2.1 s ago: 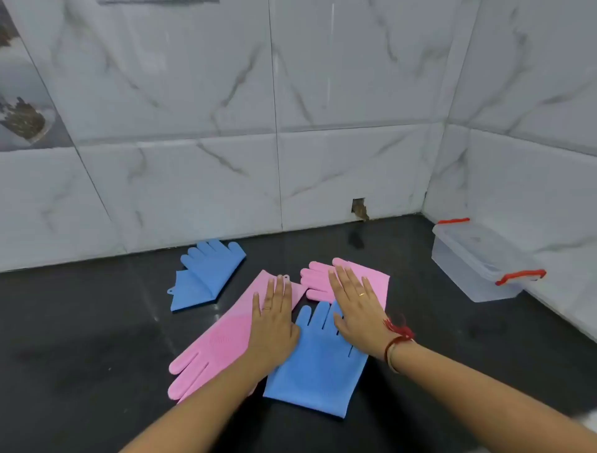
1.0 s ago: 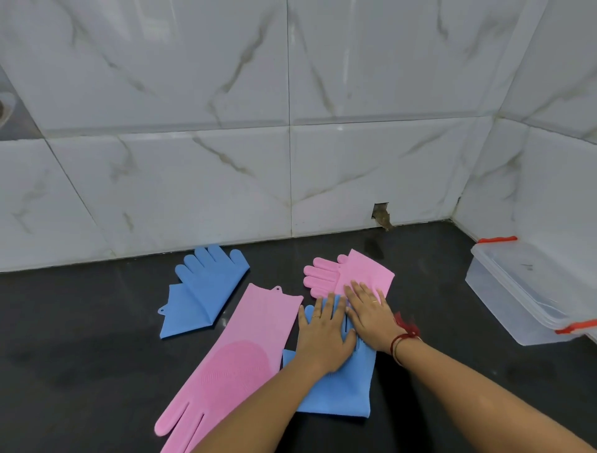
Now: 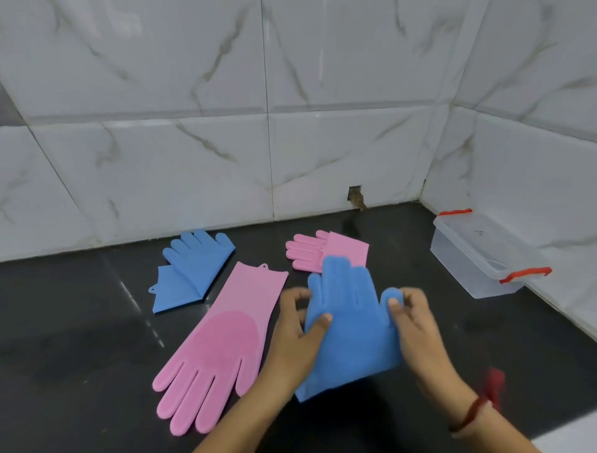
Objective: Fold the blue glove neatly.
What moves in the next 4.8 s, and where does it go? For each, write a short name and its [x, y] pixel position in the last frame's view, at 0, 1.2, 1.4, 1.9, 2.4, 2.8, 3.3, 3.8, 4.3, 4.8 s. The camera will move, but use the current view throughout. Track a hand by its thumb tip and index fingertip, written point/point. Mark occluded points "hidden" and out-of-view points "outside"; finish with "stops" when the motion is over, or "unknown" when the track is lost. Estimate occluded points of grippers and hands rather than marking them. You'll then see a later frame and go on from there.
blue rubber glove: [350, 332] [340, 351] stops
blue rubber glove: [191, 270] [191, 270] [192, 263] [283, 262] [352, 365] [355, 339] [348, 326] [348, 348] [346, 359] [346, 363]
left hand: [330, 311]/[316, 296] [235, 259]/[205, 252] [209, 268]/[177, 279] [280, 282]/[272, 275] [329, 327]/[316, 308] [326, 295]/[296, 263] [318, 268]/[343, 271] [316, 285]/[331, 285] [321, 294]/[322, 295] [331, 371]/[313, 362]
right hand: [389, 298]/[389, 301] [360, 360]/[364, 321] [350, 357]/[350, 322] [347, 315]/[341, 291] [359, 345]/[347, 325] [368, 313]/[352, 286] [318, 310]/[330, 284] [351, 315]/[352, 278] [351, 333]/[356, 291] [374, 364]/[369, 344]

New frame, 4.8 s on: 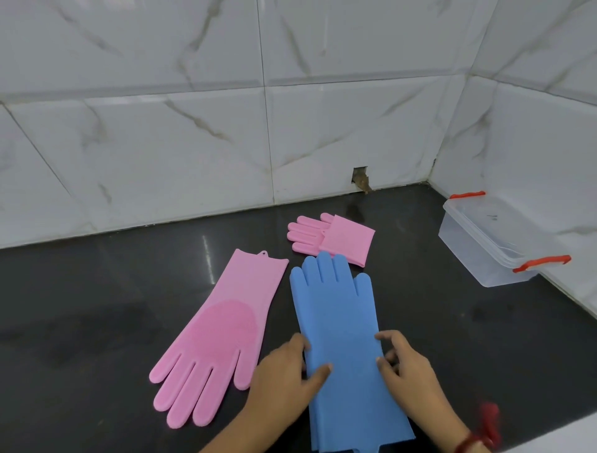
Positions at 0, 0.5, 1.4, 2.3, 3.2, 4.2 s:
blue rubber glove: [343, 360] [344, 359] [337, 318] [330, 305] [332, 344] [328, 315]
blue rubber glove: [347, 355] [347, 354] [339, 316] [331, 302] [333, 342] [328, 314]
left hand: [331, 363]/[313, 353] [308, 359]/[313, 352] [307, 331]/[302, 344] [350, 372]/[351, 348] [327, 361]/[298, 375] [315, 328]/[305, 288]
right hand: [377, 355]/[372, 334] [380, 364]/[365, 357] [385, 350]/[386, 363] [350, 339]/[334, 322] [372, 373]/[363, 371] [355, 306]/[358, 295]

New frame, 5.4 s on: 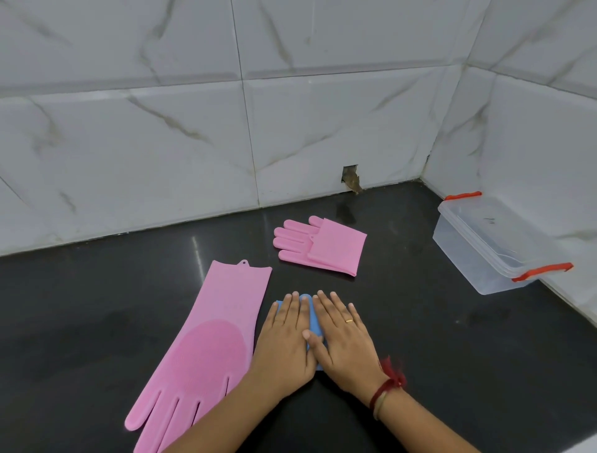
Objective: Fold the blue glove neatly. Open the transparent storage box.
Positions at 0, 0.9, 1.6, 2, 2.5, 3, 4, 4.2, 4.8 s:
blue rubber glove: [312, 329] [307, 299] stops
blue rubber glove: [312, 327] [307, 299] stops
transparent box lid: [500, 234] [500, 234] [500, 234] [500, 234] [500, 234] [500, 234] [510, 250] [507, 259] [506, 265]
transparent storage box with red latches: [489, 255] [489, 255] [489, 255] [504, 267] [511, 273] [501, 270] [498, 269] [497, 273] [494, 275]
left hand: [316, 333]/[304, 290] [369, 321]/[354, 273] [483, 282]/[483, 229] [493, 290]/[505, 252] [482, 283]/[515, 252] [468, 228]/[469, 228] [451, 222]/[448, 232] [456, 217]/[451, 232] [449, 224]/[444, 232]
right hand: [306, 328]/[315, 292] [368, 317]/[377, 274] [504, 280]/[518, 250] [550, 300]/[548, 289] [557, 311]/[558, 293] [481, 253]/[494, 238] [486, 242]/[486, 231] [487, 212]/[461, 200] [467, 221]/[457, 216]

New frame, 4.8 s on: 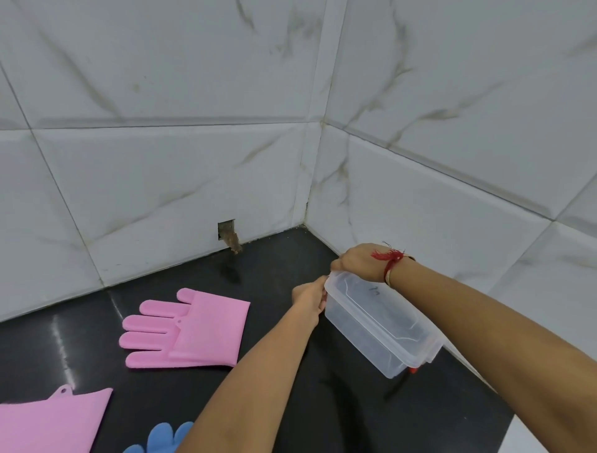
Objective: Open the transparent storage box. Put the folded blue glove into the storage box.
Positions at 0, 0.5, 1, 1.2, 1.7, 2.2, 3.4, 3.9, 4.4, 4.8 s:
blue rubber glove: [163, 439] [163, 439] [163, 439] [163, 439] [163, 439] outside [246, 447] [267, 434] [350, 285] [344, 298]
blue rubber glove: [163, 439] [163, 439] [163, 439] [163, 439] [163, 439] outside [246, 444] [267, 432] [350, 283] [345, 296]
transparent box lid: [384, 316] [399, 303] [467, 370] [458, 414] [432, 422] stops
transparent storage box with red latches: [376, 330] [374, 328] [348, 310] [348, 319] stops
left hand: [331, 278]/[328, 287] [333, 282]/[329, 286] [296, 263]/[300, 272] [288, 263]/[290, 272] [278, 340]/[282, 326] outside outside [265, 406]/[272, 373] [354, 252]/[355, 244] [345, 270]/[350, 264]
right hand: [346, 274]/[337, 269] [359, 252]/[350, 251] [557, 385]/[550, 369] [550, 451]/[546, 447] outside outside [271, 445]/[251, 422] [291, 426]/[275, 399] [361, 285]/[373, 266] [362, 298]/[361, 291]

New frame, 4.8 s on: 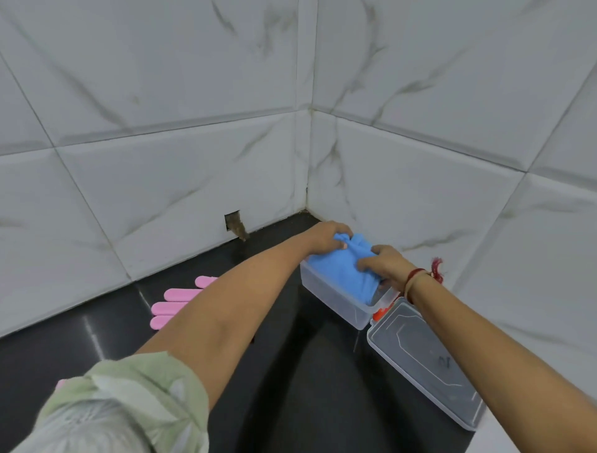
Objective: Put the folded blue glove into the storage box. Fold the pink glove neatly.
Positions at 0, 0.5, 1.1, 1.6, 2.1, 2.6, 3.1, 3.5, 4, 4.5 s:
blue rubber glove: [345, 269] [344, 292] [340, 295] [342, 288] stops
blue rubber glove: [345, 267] [344, 290] [340, 293] [342, 286] stops
pink rubber glove: [182, 301] [182, 301] [182, 301] [202, 316] [205, 318] [206, 407] outside stops
left hand: [344, 244]/[349, 238] [346, 265]/[342, 263] [345, 270]/[340, 268] [199, 314]/[192, 301] [222, 327]/[216, 319] [269, 436]/[266, 426] outside outside outside [205, 350]/[233, 399]
right hand: [361, 267]/[360, 262] [353, 278]/[357, 289] [352, 278]/[350, 278] [250, 307]/[246, 284] [234, 344]/[248, 325] [310, 393]/[287, 400] [328, 418]/[321, 415] [279, 425]/[269, 430] outside [270, 401]/[277, 415]

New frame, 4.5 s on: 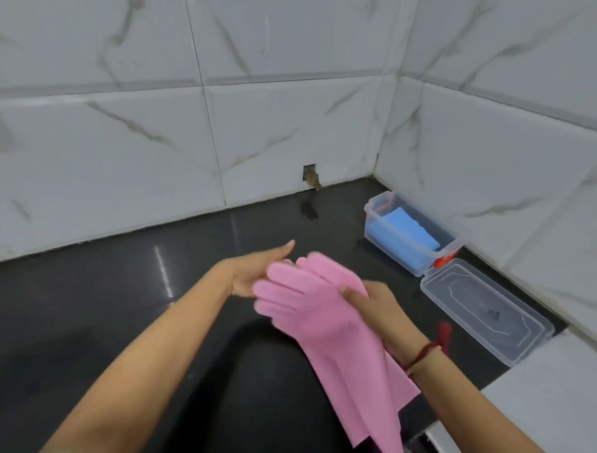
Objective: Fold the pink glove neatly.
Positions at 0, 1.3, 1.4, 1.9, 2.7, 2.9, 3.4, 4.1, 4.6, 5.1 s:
pink rubber glove: [340, 383] [340, 383] [340, 383] [332, 335] [308, 336] [306, 336] [311, 332] [307, 334] [294, 307] [292, 314]
pink rubber glove: [340, 341] [339, 344] [342, 345] [335, 331] [314, 330] [309, 332] [313, 328] [309, 331] [296, 305] [292, 312]
left hand: [299, 243]/[312, 285] [292, 261]/[282, 258] [286, 260]/[275, 249] [273, 283]/[269, 284] [255, 269]/[255, 267] [251, 280]/[245, 271] [320, 327]/[316, 293] [304, 389]/[301, 386] [270, 317]/[271, 336] [259, 312]/[250, 301]
right hand: [343, 288]/[344, 303] [343, 305]/[357, 286] [350, 308]/[370, 280] [322, 380]/[331, 382] [307, 358]/[301, 354] [294, 368]/[290, 366] [286, 399]/[296, 337] [388, 368]/[346, 351] [340, 323]/[338, 328] [323, 310]/[329, 294]

